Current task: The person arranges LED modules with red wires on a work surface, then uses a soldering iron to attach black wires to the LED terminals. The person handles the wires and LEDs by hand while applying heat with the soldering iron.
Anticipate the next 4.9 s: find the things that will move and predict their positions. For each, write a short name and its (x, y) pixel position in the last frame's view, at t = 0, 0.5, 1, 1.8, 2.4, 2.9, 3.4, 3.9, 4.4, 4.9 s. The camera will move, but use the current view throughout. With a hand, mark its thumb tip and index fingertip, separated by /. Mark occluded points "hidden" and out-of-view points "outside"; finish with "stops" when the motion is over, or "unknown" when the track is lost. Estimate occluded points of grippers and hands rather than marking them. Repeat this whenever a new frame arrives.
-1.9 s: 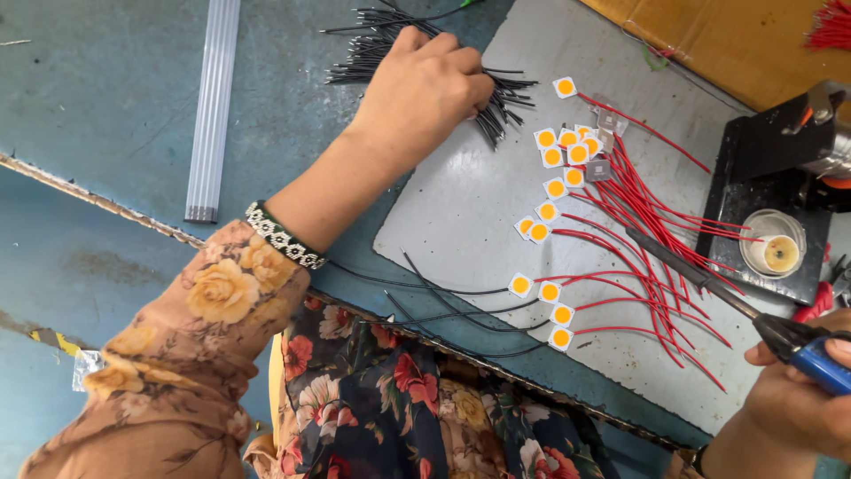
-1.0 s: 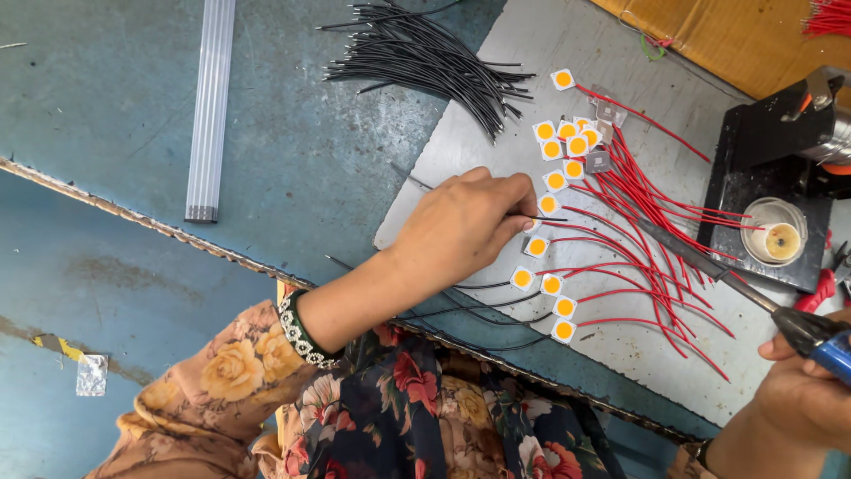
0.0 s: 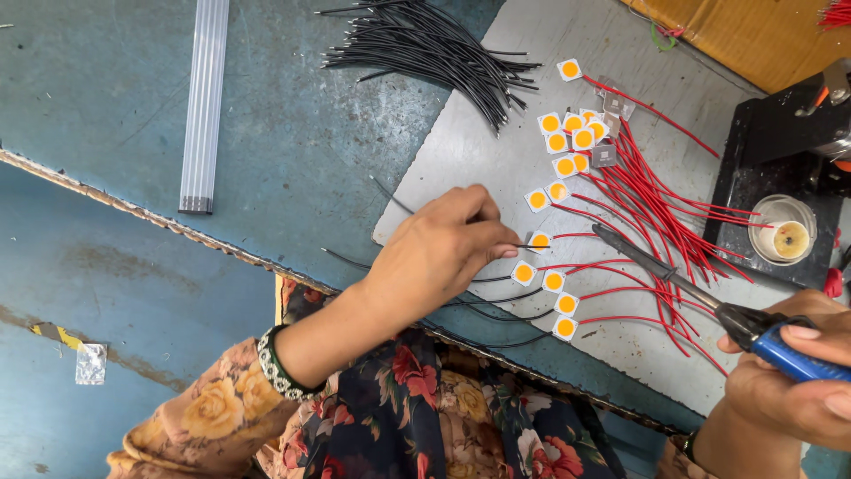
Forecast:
blue-handled soldering iron: (747, 327) (672, 318) (656, 310) (634, 300) (625, 301) (605, 297) (617, 303) (596, 312) (720, 307) (742, 290)
black wire: (449, 232) (434, 263) (433, 262) (432, 262) (427, 266) (427, 267) (427, 268) stops
left hand: (511, 254)/(514, 240) (504, 265)/(502, 255) (497, 262)/(495, 252) (494, 258)/(490, 250) (492, 261)/(487, 254) (493, 258)/(482, 256) (495, 259)/(483, 256) (495, 261)/(483, 254) (497, 258)/(483, 254) (500, 266)/(487, 259)
right hand: (799, 343)/(835, 332) (725, 336)/(714, 303) (707, 330)/(694, 296) (675, 297)/(670, 278) (651, 303)/(651, 278) (622, 320)/(639, 289) (652, 331)/(660, 290) (615, 341)/(626, 307) (812, 365)/(774, 313) (839, 338)/(794, 290)

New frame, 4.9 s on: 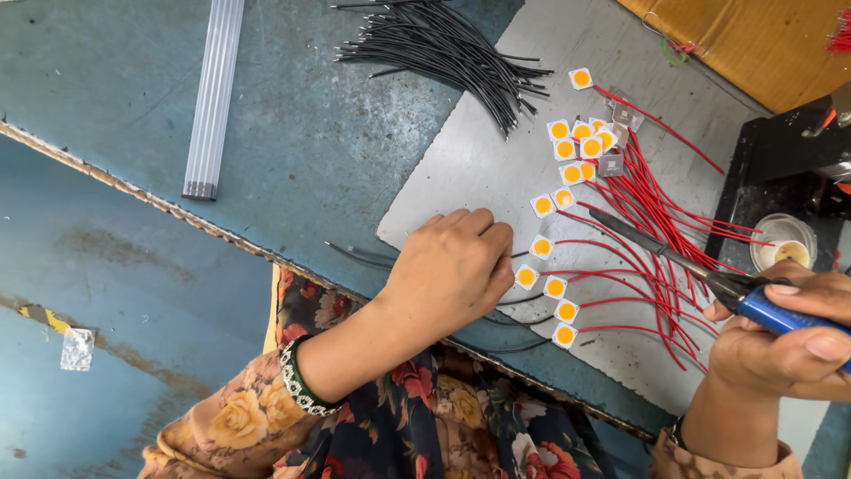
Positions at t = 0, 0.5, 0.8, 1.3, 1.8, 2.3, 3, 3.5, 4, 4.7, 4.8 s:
blue-handled soldering iron: (738, 294) (754, 312) (747, 308) (746, 300) (742, 272) (655, 249) (630, 245) (626, 245) (632, 245) (615, 241) (611, 241)
black wire: (436, 267) (435, 290) stops
black wire: hidden hidden hidden (443, 129) (450, 165) (438, 177) (440, 175) stops
LED module with red wire: (541, 246) (535, 263) stops
left hand: (506, 262)/(494, 255) (473, 159)/(479, 138) (489, 105)/(491, 105) (491, 137)/(496, 132) (497, 169)/(506, 155) (509, 204)/(511, 200) (508, 195)/(508, 192) (500, 195)/(511, 191) stops
right hand: (829, 340)/(786, 296) (844, 360)/(788, 318) (844, 351)/(793, 306) (842, 336)/(792, 300) (838, 287)/(784, 282) (718, 260)/(695, 235) (680, 261)/(685, 239) (670, 257)/(671, 239) (676, 264)/(679, 239) (652, 256)/(657, 232) (645, 252)/(647, 236)

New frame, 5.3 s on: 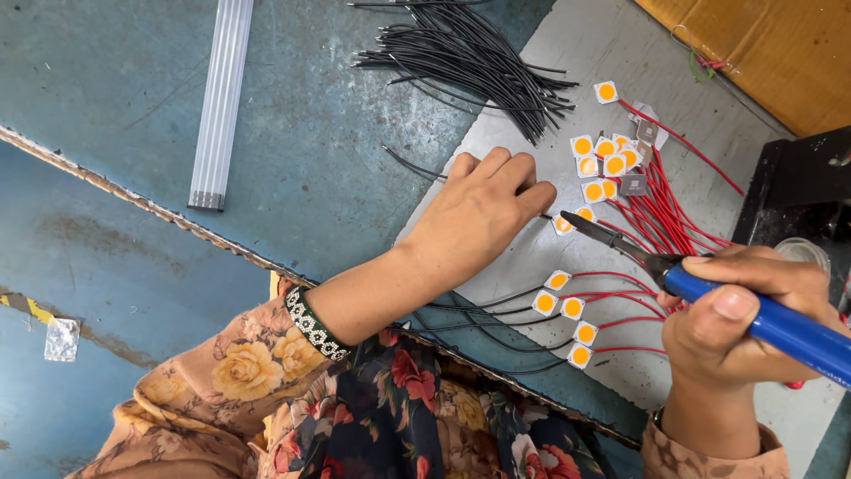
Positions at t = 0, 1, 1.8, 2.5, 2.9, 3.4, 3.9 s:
blue-handled soldering iron: (666, 273) (780, 282) (763, 279) (708, 271) (691, 267) (681, 264) (668, 261)
black wire: (465, 186) (446, 227) stops
black wire: hidden hidden (499, 130) (492, 178) stops
LED module with red wire: (562, 224) (542, 265) stops
left hand: (523, 212)/(538, 203) (503, 248)/(503, 236) (559, 141)/(557, 129) (562, 213)/(561, 202) (562, 211)/(561, 200) (557, 212)/(559, 200) (554, 208)/(553, 200)
right hand: (723, 292)/(707, 266) outside/(810, 297) outside/(795, 292) (780, 295)/(757, 267) (752, 289)/(732, 263) (741, 280)/(716, 259) (711, 263)/(697, 259)

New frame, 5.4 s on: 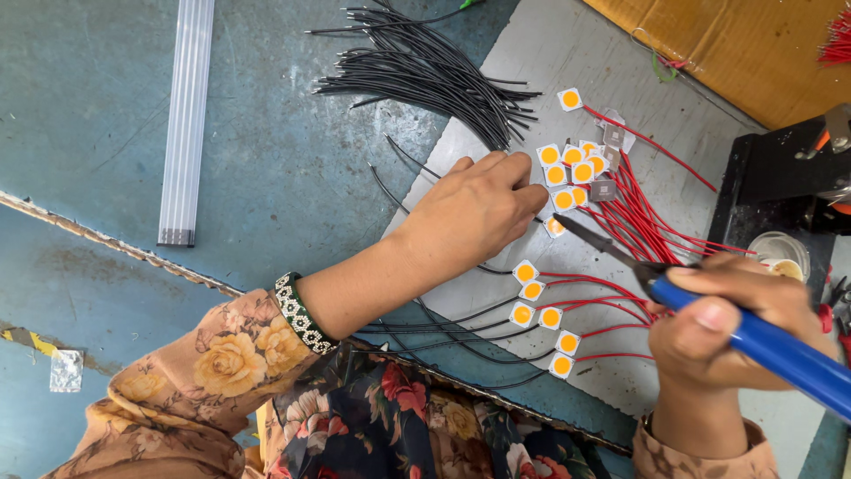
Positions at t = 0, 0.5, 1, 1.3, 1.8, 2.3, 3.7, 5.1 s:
blue-handled soldering iron: (656, 281) (687, 278) (763, 301) (779, 297) outside outside outside (828, 264)
black wire: (457, 194) (460, 193) (447, 243) (442, 259) stops
LED module with red wire: (555, 226) (555, 226) (537, 279) (541, 287) stops
LED module with red wire: (562, 200) (562, 200) (562, 200) (562, 200) (534, 266) (542, 288) stops
LED module with red wire: (578, 196) (578, 196) (578, 196) (578, 196) (578, 196) (578, 196) (570, 234) (550, 252)
LED module with red wire: (582, 173) (582, 173) (582, 173) (582, 173) (582, 173) (582, 173) (588, 192) (573, 244)
left hand: (525, 221)/(529, 208) (527, 221)/(527, 210) (501, 280)/(500, 267) (549, 240)/(556, 212) (546, 244)/(558, 222) (557, 208)/(578, 172) (563, 239)/(584, 229) (528, 211)/(571, 193)
right hand: (712, 299)/(697, 272) (767, 299)/(751, 279) outside/(790, 319) outside/(803, 318) outside/(844, 313) outside outside outside

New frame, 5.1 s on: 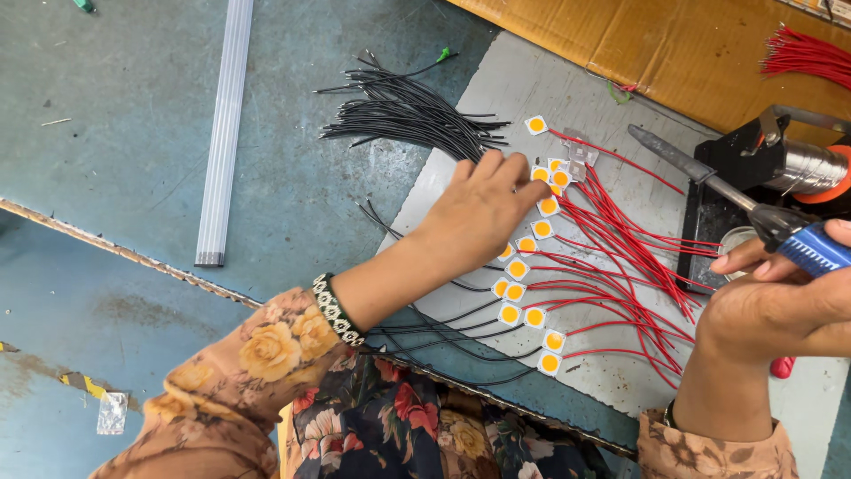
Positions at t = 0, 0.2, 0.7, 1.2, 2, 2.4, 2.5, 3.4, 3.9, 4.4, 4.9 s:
blue-handled soldering iron: (779, 230) (782, 230) (779, 235) (782, 230) (770, 239) (737, 280) (721, 284) (690, 275) (702, 274) (651, 287) (612, 300)
black wire: hidden hidden hidden hidden hidden hidden hidden (400, 147) (389, 143) (415, 240) (414, 250)
left hand: (507, 214)/(542, 194) (502, 210)/(535, 189) (469, 186)/(473, 172) (482, 239)/(496, 230) (457, 159)/(455, 156) (445, 183)/(447, 176) (443, 190)/(455, 177) (448, 164)/(449, 155) (448, 142)/(442, 138) (476, 261)/(480, 250) (481, 269)/(474, 259)
right hand: outside/(812, 231) outside/(813, 232) (850, 272)/(804, 240) (848, 260)/(776, 267) (843, 272)/(787, 248) (831, 290)/(754, 288) (823, 299)/(750, 292) (798, 294)/(745, 274) (807, 300)/(741, 287) (735, 313)/(691, 277) (669, 315)/(658, 285)

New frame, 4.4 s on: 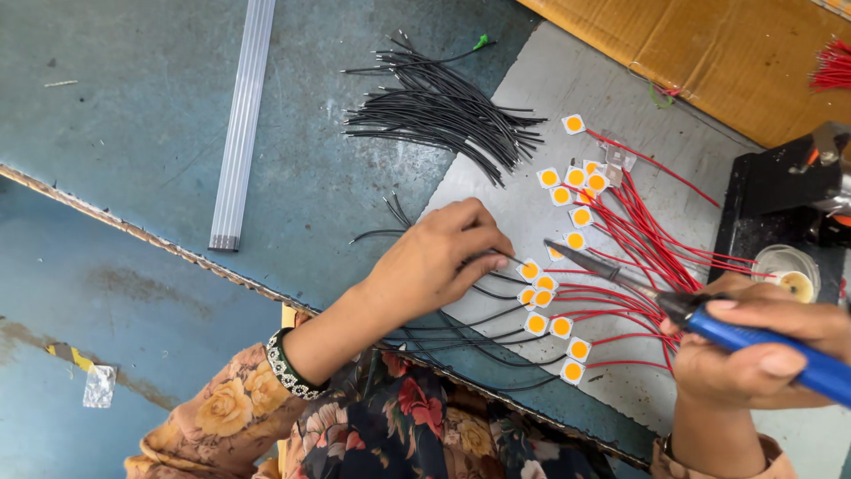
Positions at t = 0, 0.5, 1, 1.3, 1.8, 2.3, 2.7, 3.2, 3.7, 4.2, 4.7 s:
blue-handled soldering iron: (685, 311) (642, 322) (634, 316) (634, 314) (630, 317) (622, 317) (596, 326) (616, 320) (608, 317) (686, 313) (770, 305)
black wire: (436, 237) (434, 247) (433, 248) (433, 245) (433, 254) (430, 255) (431, 255) (430, 254) (431, 253) (429, 253) (443, 265)
left hand: (498, 264)/(504, 253) (502, 273)/(497, 262) (500, 268)/(495, 259) (499, 267)/(495, 257) (494, 267)/(493, 261) (491, 269)/(492, 260) (488, 274)/(493, 261) (489, 272)/(492, 261) (490, 271)/(492, 261) (490, 269)/(489, 259) (479, 194)/(481, 184)
right hand: (782, 354)/(728, 303) (708, 348)/(694, 310) (691, 332)/(681, 298) (695, 331)/(683, 295) (690, 343)/(682, 302) (676, 344)/(672, 305) (627, 358)/(631, 324) (670, 337)/(660, 307) (663, 334)/(650, 305) (778, 356)/(742, 314) outside/(790, 323)

